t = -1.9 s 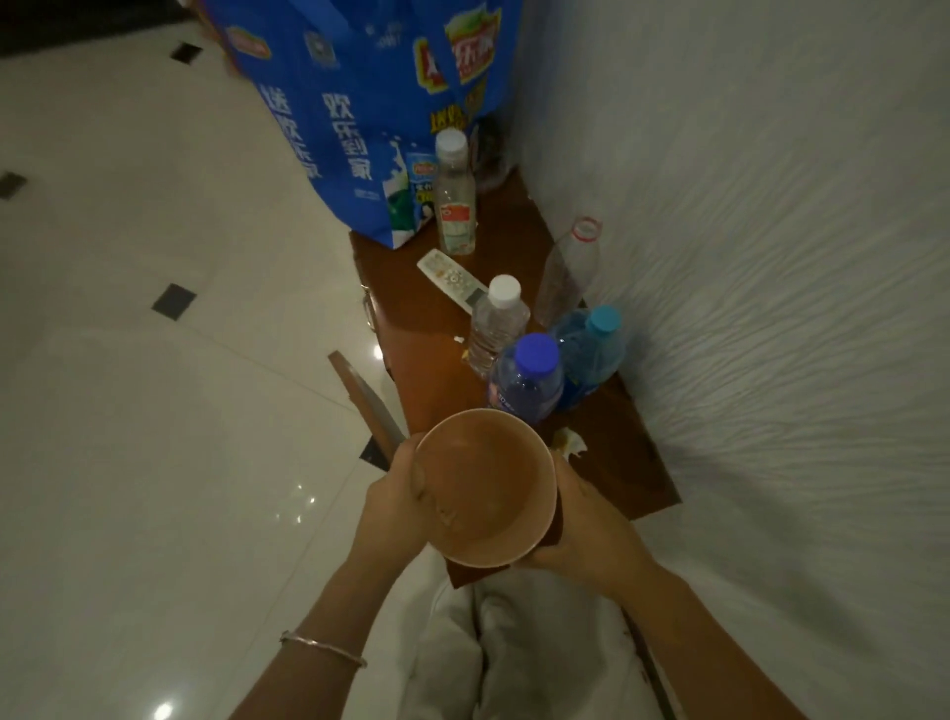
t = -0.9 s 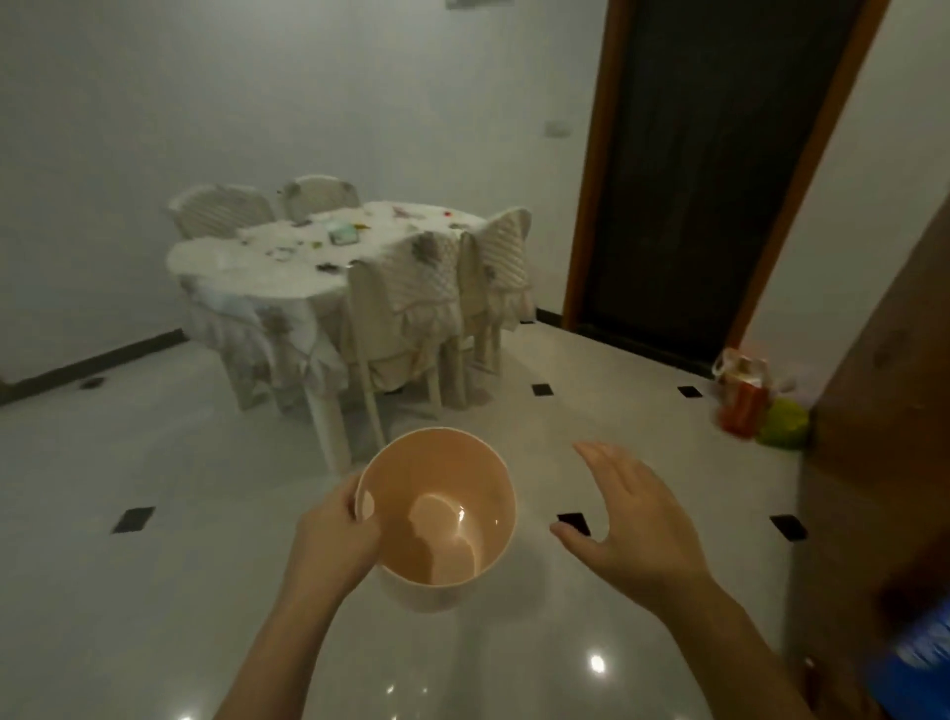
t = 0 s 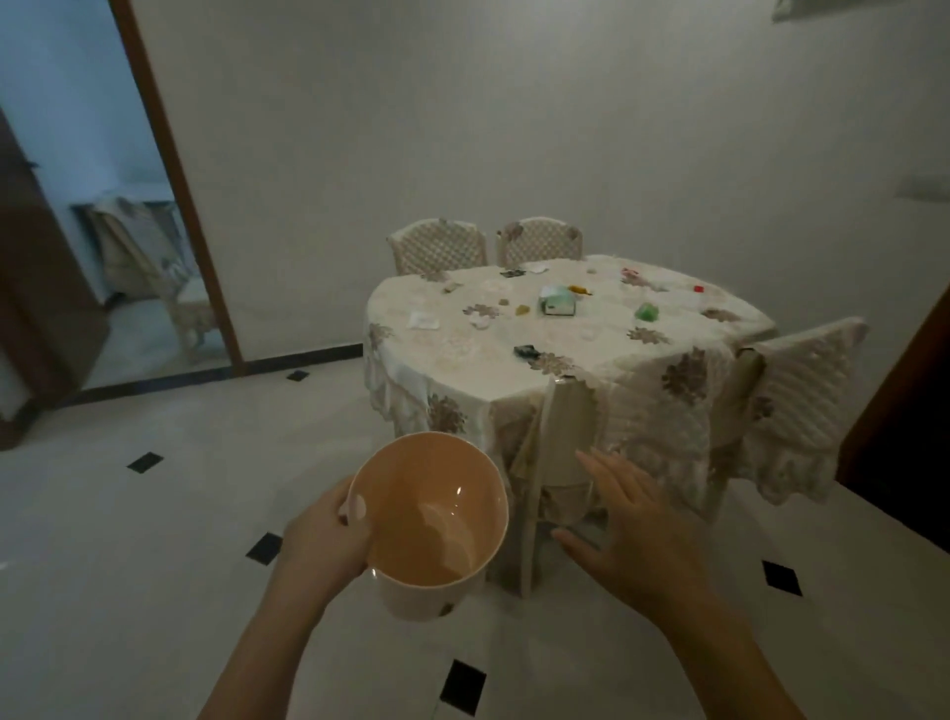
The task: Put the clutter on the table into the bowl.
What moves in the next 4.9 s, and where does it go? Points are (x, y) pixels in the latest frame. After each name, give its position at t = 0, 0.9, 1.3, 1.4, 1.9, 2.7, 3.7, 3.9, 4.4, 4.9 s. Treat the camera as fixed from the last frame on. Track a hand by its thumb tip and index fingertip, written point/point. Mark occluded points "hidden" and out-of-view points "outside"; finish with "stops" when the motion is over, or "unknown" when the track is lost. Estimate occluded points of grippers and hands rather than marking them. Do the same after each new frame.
peach plastic bowl: (427, 514) (434, 314) (455, 303) (456, 303) (455, 301) (364, 276) (401, 268) (412, 270) (410, 269) (368, 251)
black sachet: (525, 352) (525, 352) (523, 350) (525, 358) (510, 278) (366, 297) (402, 294) (412, 296) (412, 295) hidden
large white tissue: (423, 321) (423, 321) (423, 321) (423, 321) (423, 321) (423, 321) (402, 271) (410, 278) (407, 276) (366, 261)
small twisted white tissue: (479, 321) (479, 321) (479, 321) (479, 321) (479, 321) (479, 321) (479, 321) (474, 308) (460, 276) hidden
left hand: (378, 497)/(387, 481) (407, 300)/(411, 290) (434, 289)/(435, 284) (436, 288)/(436, 285) (433, 289)/(436, 283) (345, 266)/(347, 265) (387, 259)/(391, 257) (396, 260)/(398, 255) (392, 256)/(396, 255) (358, 241)/(362, 247)
right hand: (553, 532)/(579, 450) (490, 332)/(507, 300) (517, 344)/(526, 328) (518, 350)/(525, 338) (501, 266)/(504, 266) (422, 301)/(436, 290) (404, 266)/(405, 261) (458, 279)/(461, 271) (460, 282)/(460, 274) (374, 254)/(376, 243)

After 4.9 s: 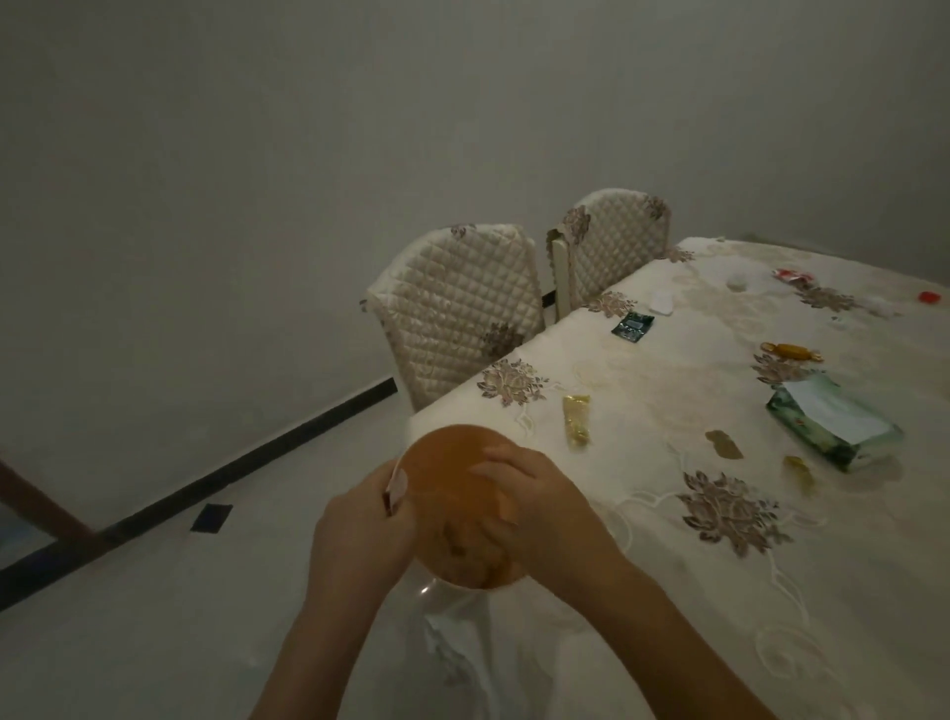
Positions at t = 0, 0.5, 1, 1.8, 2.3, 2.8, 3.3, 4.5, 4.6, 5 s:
peach plastic bowl: (457, 505) (433, 402) (488, 345) (589, 363) (626, 343) (628, 351) (637, 348) (573, 307) (538, 299) (349, 252)
large white tissue: (463, 549) (419, 426) (473, 358) (565, 378) (605, 351) (607, 352) (611, 360) (553, 324) (518, 318) (329, 271)
long pale yellow wrapper: (576, 419) (576, 419) (578, 409) (582, 389) (623, 362) (628, 367) (630, 373) (565, 328) (532, 320) (352, 273)
small brown scrap: (723, 444) (723, 444) (723, 444) (723, 444) (724, 440) (725, 407) hidden hidden hidden hidden
small gold wrapper: (800, 474) (800, 474) (800, 474) (800, 474) (800, 474) (800, 474) (800, 474) (592, 283) (549, 290) hidden
left hand: (406, 473)/(422, 485) (394, 367)/(404, 378) (461, 318)/(467, 323) (568, 324)/(580, 328) (602, 309)/(612, 314) (601, 320)/(612, 312) (628, 319)/(627, 313) (562, 277)/(562, 265) (527, 269)/(525, 259) (330, 227)/(324, 215)
right hand: (479, 509)/(468, 459) (558, 440)/(588, 411) (581, 437)/(578, 438) (637, 358)/(646, 357) (722, 436)/(749, 430) (722, 405)/(720, 394) (651, 339)/(659, 332) (600, 291)/(597, 286) (557, 301)/(553, 290) (389, 223)/(413, 198)

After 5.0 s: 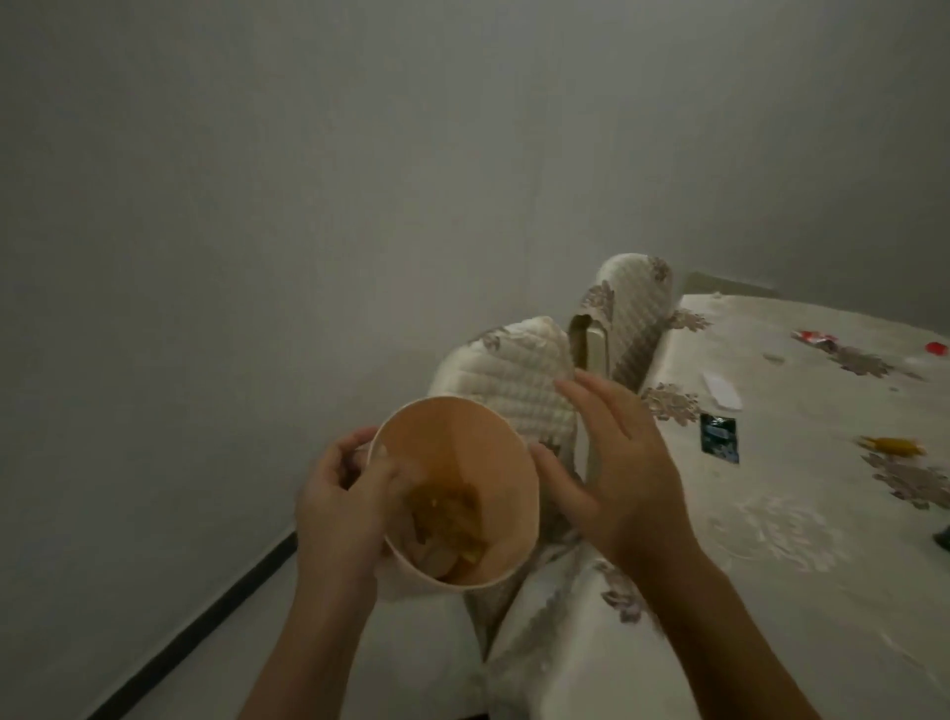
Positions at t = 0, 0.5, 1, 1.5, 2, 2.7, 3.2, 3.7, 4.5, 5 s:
peach plastic bowl: (451, 493) (158, 410) (269, 261) (424, 219) (563, 185) (716, 261) (735, 276) (740, 298) (737, 277) (717, 216)
large white tissue: (427, 552) (132, 454) (251, 281) (407, 232) (546, 195) hidden hidden hidden hidden hidden
long pale yellow wrapper: (448, 520) (157, 438) (266, 273) (419, 228) (559, 193) (701, 265) (721, 277) (720, 302) (718, 284) hidden
flat folded white tissue: (721, 390) (721, 390) (721, 390) (721, 390) (721, 390) (721, 390) (757, 333) (729, 296) (723, 276) hidden
dark green sachet: (718, 438) (718, 438) (718, 438) (718, 438) (718, 438) (718, 438) (718, 438) (718, 438) (775, 264) (705, 219)
left hand: (397, 443)/(388, 425) (99, 380)/(90, 358) (239, 240)/(235, 226) (412, 200)/(410, 190) (558, 167)/(561, 160) (726, 239)/(736, 237) (749, 261)/(758, 255) (757, 285)/(769, 281) (747, 259)/(759, 256) (717, 202)/(724, 195)
right hand: (536, 440)/(557, 379) (287, 396)/(320, 337) (344, 272)/(372, 242) (467, 245)/(495, 226) (574, 224)/(610, 215) (720, 345)/(762, 349) (761, 328)/(772, 322) (766, 366)/(795, 379) (780, 267)/(796, 254) (734, 206)/(759, 193)

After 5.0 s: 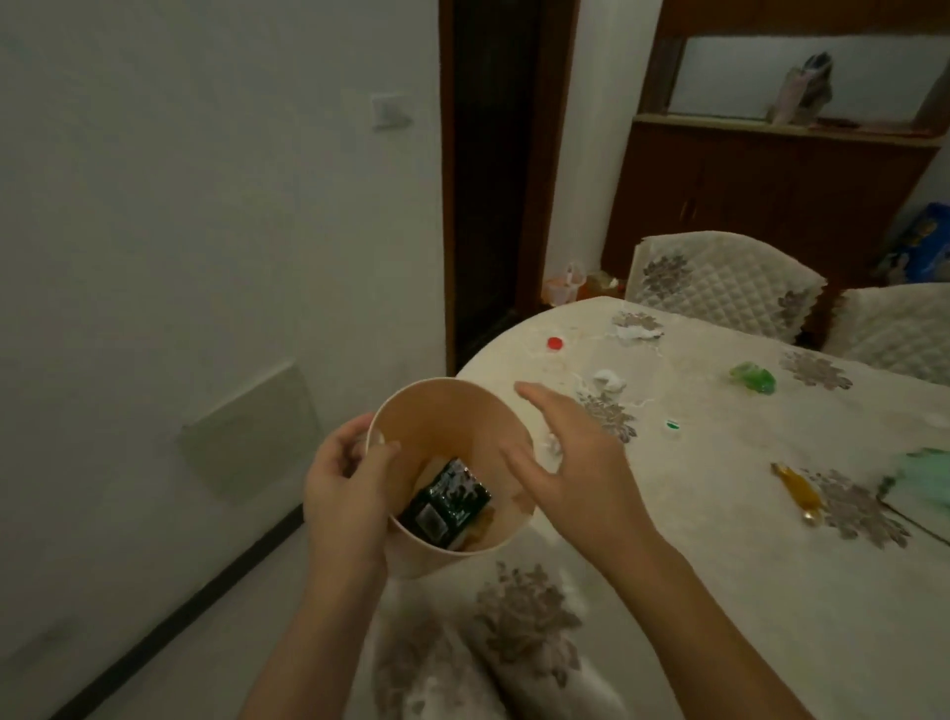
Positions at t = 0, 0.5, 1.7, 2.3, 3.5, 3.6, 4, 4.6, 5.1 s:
peach plastic bowl: (448, 468) (268, 387) (540, 318) (571, 340) (602, 300) (606, 305) (608, 310) (657, 331) (695, 341)
dark green sachet: (444, 503) (246, 405) (523, 316) (557, 334) (593, 295) (596, 299) (598, 305) (645, 327) (686, 337)
red and white wrapper: (567, 432) (567, 432) (550, 300) (542, 333) (575, 298) (578, 303) (580, 307) (625, 327) (660, 335)
small white tissue ball: (638, 508) (638, 508) (638, 508) (638, 508) (596, 376) (596, 374) (598, 381) (645, 418) (674, 424)
small white and green wrapper: (672, 426) (672, 426) (672, 426) (672, 426) (672, 426) (675, 425) (683, 344) (682, 333) (681, 324)
left hand: (393, 438)/(384, 410) (233, 363)/(228, 338) (542, 298)/(554, 289) (579, 321)/(594, 308) (608, 276)/(614, 279) (611, 280)/(615, 279) (610, 287)/(617, 281) (664, 306)/(672, 301) (695, 316)/(704, 307)
right hand: (499, 436)/(512, 375) (440, 455)/(485, 403) (558, 300)/(561, 295) (626, 484)/(668, 494) (672, 409)/(701, 408) (665, 423)/(692, 420) (678, 341)/(697, 335) (752, 391)/(776, 389) (801, 483)/(817, 485)

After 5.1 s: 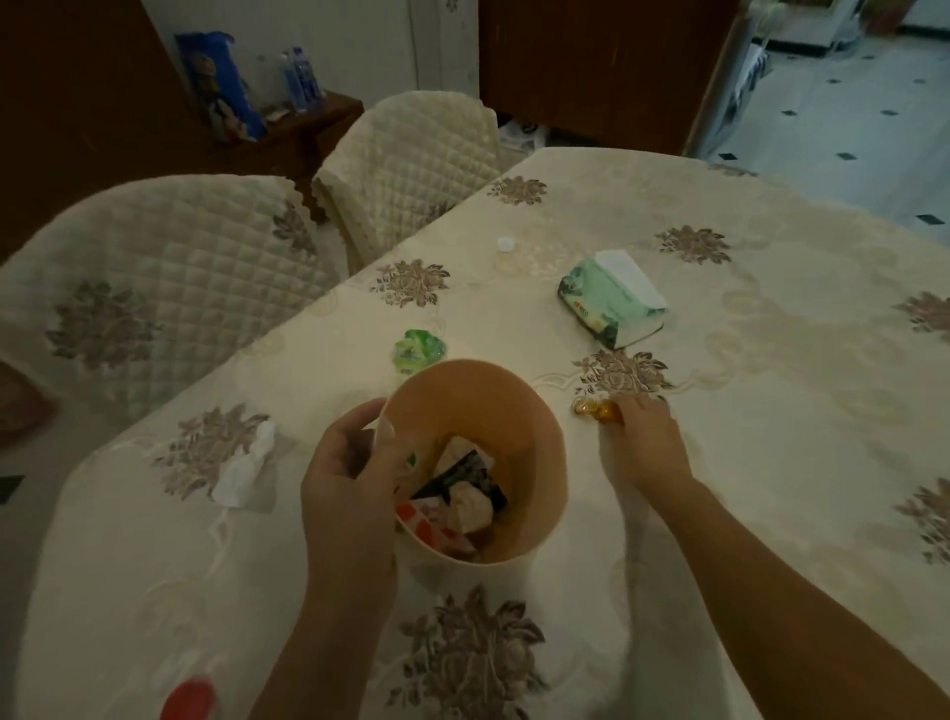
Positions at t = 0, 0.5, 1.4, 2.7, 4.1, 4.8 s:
peach plastic bowl: (471, 462) (349, 644) outside outside outside (103, 428)
dark green sachet: (463, 478) (325, 683) outside outside outside (73, 475)
red and white wrapper: (429, 527) outside outside outside outside (42, 461)
small white tissue ball: (471, 506) (418, 599) outside outside (110, 495) hidden
small white and green wrapper: (408, 462) (227, 612) outside hidden hidden hidden
orange-gold candy wrapper: (601, 410) (341, 590) outside outside outside hidden
red bottle cap: (188, 702) (188, 702) hidden (60, 686) outside (64, 424)
long crumpled white tissue: (243, 465) (243, 465) (243, 465) (243, 465) (254, 468) (97, 434)
left hand: (401, 423)/(392, 398) (270, 572)/(247, 548) outside outside outside (85, 374)/(82, 345)
right hand: (615, 416)/(614, 401) (361, 602)/(384, 594) outside (29, 715)/(47, 656) (257, 469)/(261, 453) (109, 412)/(125, 388)

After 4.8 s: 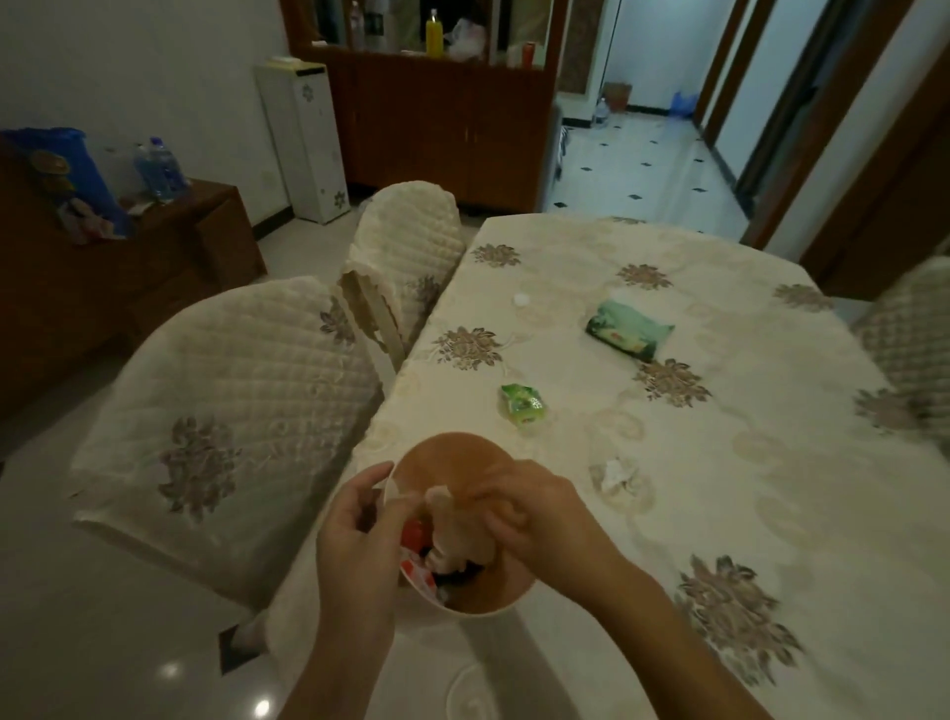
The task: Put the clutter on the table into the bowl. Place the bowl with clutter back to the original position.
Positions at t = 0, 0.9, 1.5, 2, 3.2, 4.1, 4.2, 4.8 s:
peach plastic bowl: (460, 523) (476, 446) (432, 407) (417, 395) outside outside outside (138, 128)
dark green sachet: (459, 573) (475, 485) (437, 442) (425, 427) hidden hidden hidden hidden
red and white wrapper: (417, 574) (439, 483) (400, 444) (390, 429) outside outside outside (116, 141)
small white and green wrapper: hidden hidden (392, 407) (382, 393) hidden outside outside (123, 124)
red bottle cap: (416, 534) (438, 454) hidden hidden hidden hidden hidden hidden
long crumpled white tissue: (457, 530) (472, 454) (434, 417) (420, 402) hidden hidden hidden hidden
crumpled white tissue wad: (616, 475) (558, 389) (409, 421) (394, 404) hidden hidden hidden hidden
bright green wrapper: (521, 402) (521, 402) (521, 402) (520, 387) outside outside outside (141, 137)
left hand: (412, 483)/(398, 457) (435, 420)/(424, 390) (387, 390)/(383, 366) (371, 387)/(369, 357) outside outside outside (128, 117)/(121, 97)
right hand: (473, 504)/(456, 482) (550, 389)/(551, 368) (523, 388)/(532, 367) (525, 394)/(525, 383) outside outside outside (194, 185)/(220, 155)

